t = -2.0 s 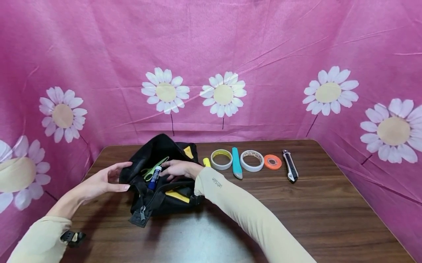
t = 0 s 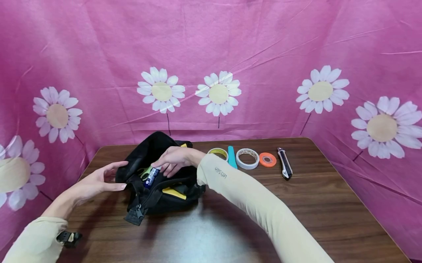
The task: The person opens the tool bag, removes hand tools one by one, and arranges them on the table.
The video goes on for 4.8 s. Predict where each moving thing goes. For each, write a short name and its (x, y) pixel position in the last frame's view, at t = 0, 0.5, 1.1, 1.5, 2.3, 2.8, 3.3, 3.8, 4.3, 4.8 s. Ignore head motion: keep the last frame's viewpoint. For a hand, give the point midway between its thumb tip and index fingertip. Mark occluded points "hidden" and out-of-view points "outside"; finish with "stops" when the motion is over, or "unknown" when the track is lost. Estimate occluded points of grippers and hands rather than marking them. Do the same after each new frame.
blue and white glue stick: (152, 177) (164, 157) (236, 129) (283, 132) (297, 160) (293, 161) stops
right hand: (155, 168) (173, 146) (252, 125) (301, 138) (310, 165) (307, 167) (307, 166) (287, 141) (191, 140) (154, 156)

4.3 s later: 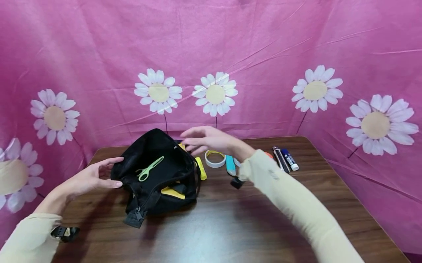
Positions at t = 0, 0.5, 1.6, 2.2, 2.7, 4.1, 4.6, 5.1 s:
light green scissors: (150, 169) (150, 169) (148, 170) (149, 172) (150, 176) (158, 155) (204, 134) (274, 138)
right hand: (188, 139) (151, 156) (156, 159) (159, 166) (162, 176) (156, 139) (192, 119) (265, 123)

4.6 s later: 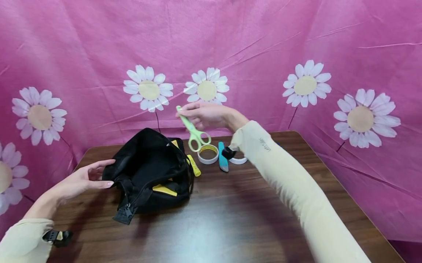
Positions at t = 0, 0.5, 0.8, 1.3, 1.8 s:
light green scissors: (193, 131) (265, 134) (293, 145) (298, 159) hidden
right hand: (182, 116) (255, 119) (288, 132) (298, 146) unknown

